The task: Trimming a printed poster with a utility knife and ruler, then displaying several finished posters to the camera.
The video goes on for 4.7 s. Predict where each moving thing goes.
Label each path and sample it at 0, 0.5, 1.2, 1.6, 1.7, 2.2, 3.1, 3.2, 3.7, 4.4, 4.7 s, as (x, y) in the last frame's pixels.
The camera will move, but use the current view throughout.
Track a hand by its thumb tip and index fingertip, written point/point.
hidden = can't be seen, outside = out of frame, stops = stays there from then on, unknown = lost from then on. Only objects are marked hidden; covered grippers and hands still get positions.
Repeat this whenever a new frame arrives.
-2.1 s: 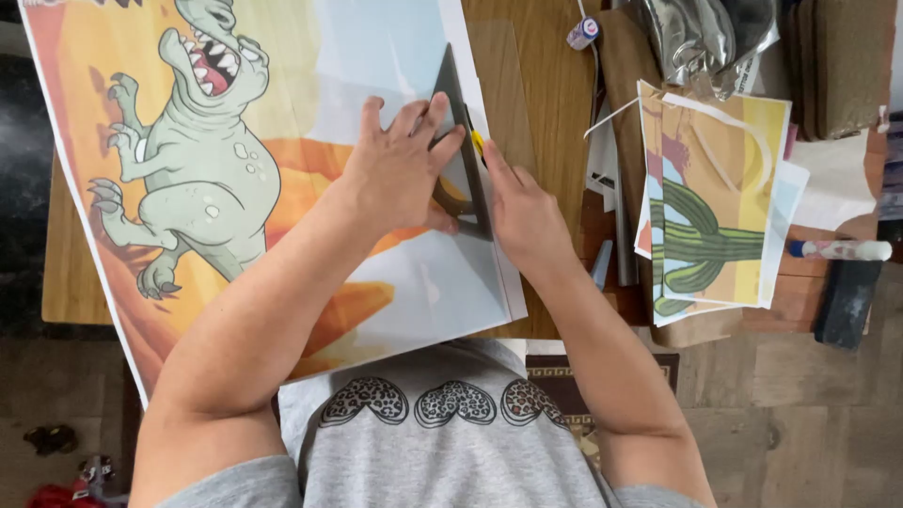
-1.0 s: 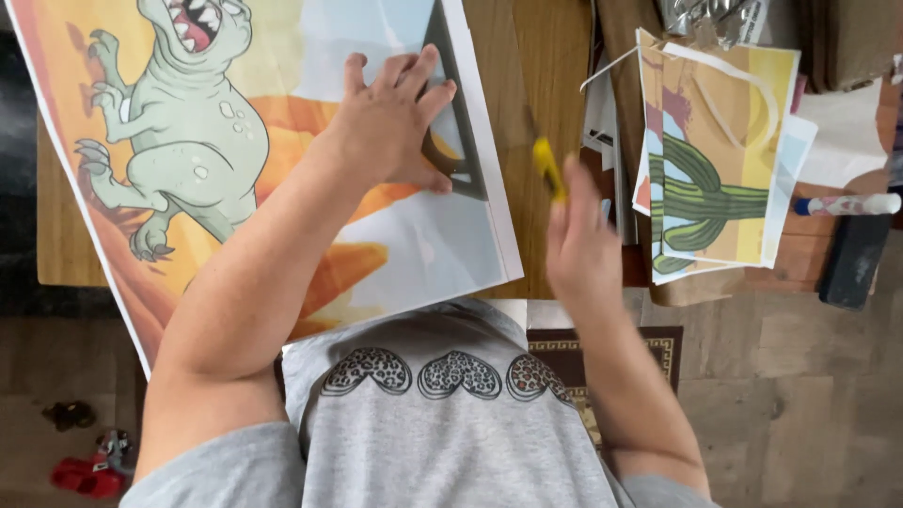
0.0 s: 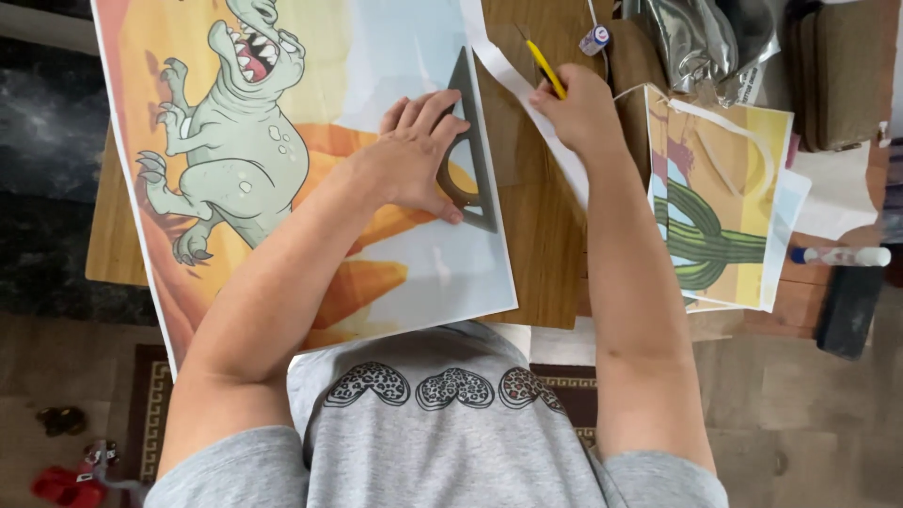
dinosaur poster: (310, 134) (310, 134) (310, 141) (304, 146) (301, 158) (306, 168) stops
dark triangular ruler: (463, 155) (456, 196) (456, 196) (456, 196) (456, 196) (456, 196) (456, 196) (456, 196) (457, 201) (440, 126) (447, 92)
yellow utility knife: (545, 68) (544, 93) (511, 201) (518, 178) (517, 161) (503, 110) (602, 116) (619, 130) (470, 252) (456, 189) (464, 183)
long white paper strip: (543, 124) (558, 161) (516, 120) (505, 132) (498, 130) (520, 88) (570, 86) (548, 166) (563, 186) stops
left hand: (458, 227)/(464, 125) (446, 250)/(464, 133) (391, 338)/(397, 321) (369, 362)/(379, 342) (366, 375)/(376, 356) (374, 374)/(377, 364) (380, 322)/(375, 286) (401, 275)/(398, 232) (438, 119)/(439, 73) (424, 27)/(436, 27) (442, 65)/(437, 47)
right hand: (538, 99)/(550, 103) (546, 119)/(538, 107) (514, 205)/(513, 167) (507, 183)/(517, 152) (501, 170)/(514, 143) (502, 116)/(506, 100) (599, 113)/(599, 145) (607, 108)/(621, 137) (459, 263)/(469, 220) (453, 203)/(456, 154) (477, 193)/(479, 157)

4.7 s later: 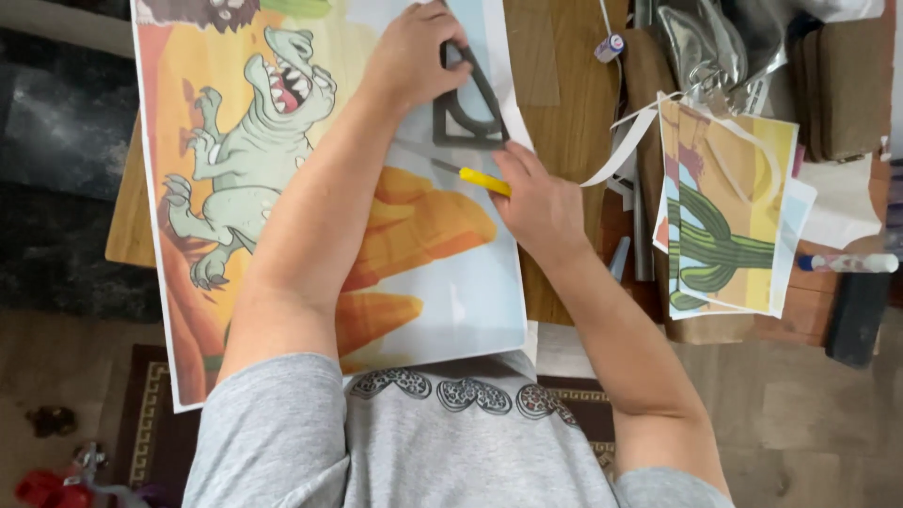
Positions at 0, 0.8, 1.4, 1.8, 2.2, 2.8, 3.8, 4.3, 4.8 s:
dark triangular ruler: (468, 92) (466, 71) (468, 59) (468, 61) (468, 59) (469, 62) (464, 64) stops
yellow utility knife: (483, 181) (472, 178) (472, 171) (472, 173) (473, 172) (473, 172) (537, 139) (514, 14) outside
left hand: (464, 66)/(460, 49) (465, 107)/(477, 42) (479, 107)/(477, 32) (479, 106)/(477, 33) (478, 108)/(477, 31) (482, 108)/(478, 32) (477, 109)/(476, 34) stops
right hand: (495, 192)/(498, 155) (462, 185)/(481, 138) (461, 178)/(483, 131) (463, 180)/(484, 132) (463, 179)/(484, 132) (463, 180)/(483, 132) (518, 138)/(531, 127) (526, 36)/outside (503, 7)/outside

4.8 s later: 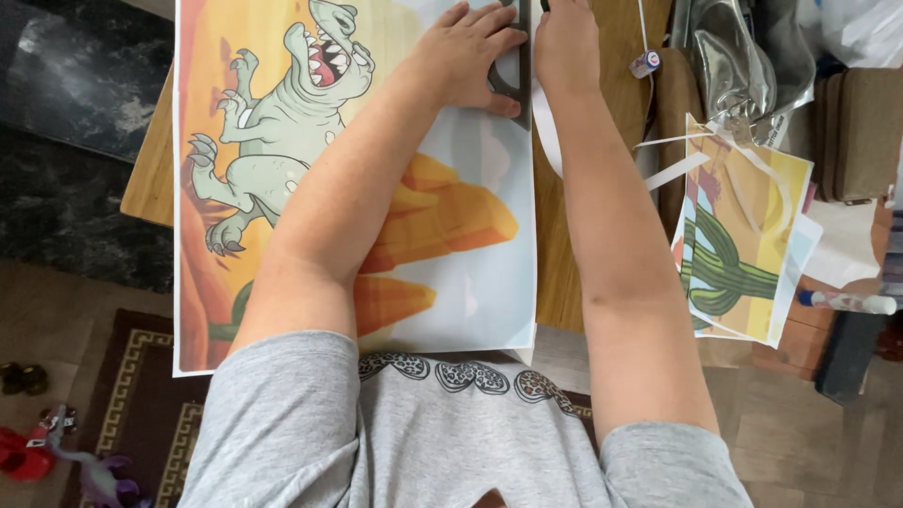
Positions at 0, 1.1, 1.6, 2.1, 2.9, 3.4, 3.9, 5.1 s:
dinosaur poster: (356, 148) (356, 148) (356, 148) (356, 148) (356, 148) (356, 148) (356, 148) (356, 179)
dark triangular ruler: (508, 68) (512, 77) hidden hidden (506, 69) (506, 67) (500, 141) (500, 141)
yellow utility knife: (545, 4) (540, 71) (541, 119) (596, 88) (708, 37) (498, 265) (546, 287) (615, 153)
long white paper strip: (547, 141) (547, 141) (547, 141) (547, 141) (636, 121) (568, 207) stops
left hand: (514, 114)/(522, 34) (514, 114)/(515, 56) unknown
right hand: (554, 17)/(546, 1) (552, 97)/(543, 62) (559, 148)/(547, 114) (560, 120)/(584, 121) (675, 25)/(687, 37) (516, 269)/(491, 244) (560, 298)/(540, 276) (594, 173)/(612, 177)

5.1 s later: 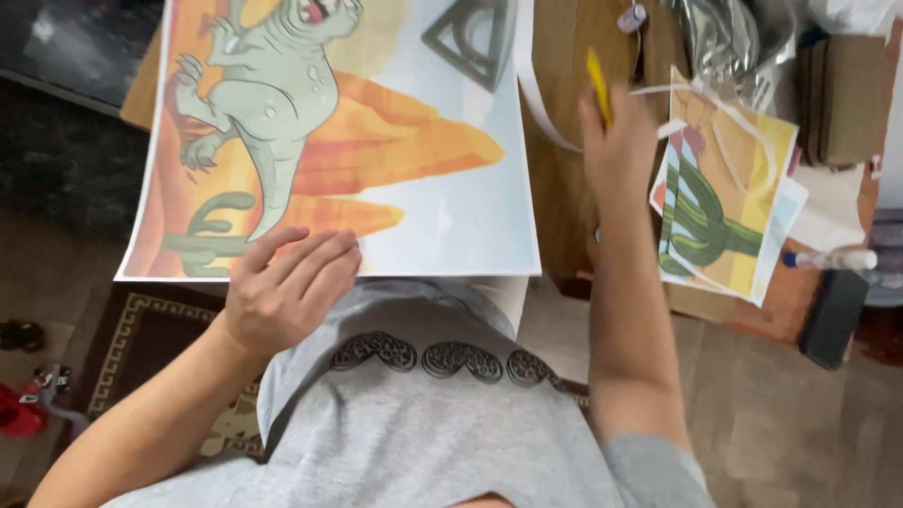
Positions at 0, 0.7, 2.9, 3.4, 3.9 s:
dinosaur poster: (341, 92) (326, 119) stops
dark triangular ruler: (474, 37) (474, 37) hidden (458, 15) outside
yellow utility knife: (598, 85) (568, 25) (461, 120) (485, 91) (486, 82)
left hand: (358, 259)/(357, 256) (333, 316)/(333, 307) unknown
right hand: (578, 106)/(596, 111) (548, 51)/(575, 13) (470, 121)/(462, 103) (487, 105)/(484, 75) (490, 94)/(484, 61)

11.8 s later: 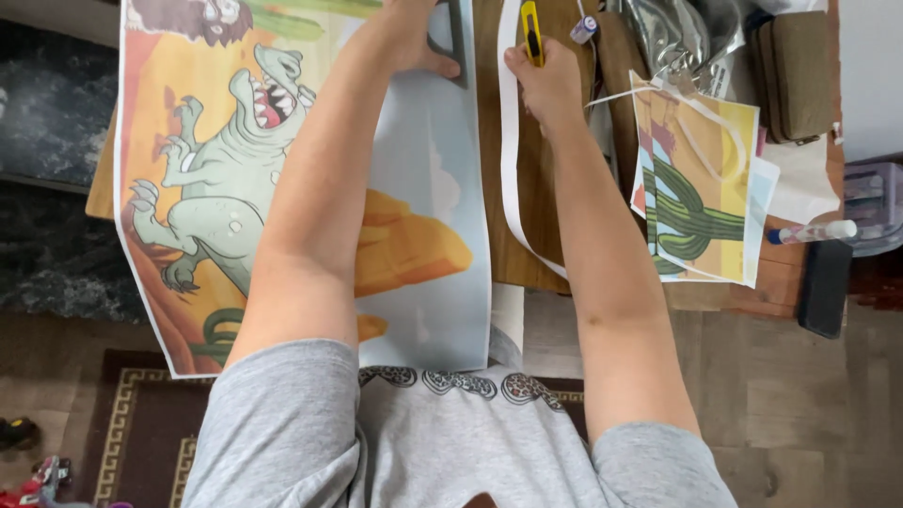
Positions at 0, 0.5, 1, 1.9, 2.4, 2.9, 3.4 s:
yellow utility knife: (532, 32) hidden hidden (492, 86) (474, 28) (494, 11) (553, 19)
long white paper strip: (509, 127) hidden hidden (722, 135) stops
left hand: (456, 73)/outside (452, 64)/(443, 8) (419, 221)/(437, 137) (145, 261)/(62, 216) (269, 238)/(248, 167) (270, 236)/(257, 175) (269, 229)/(259, 173)

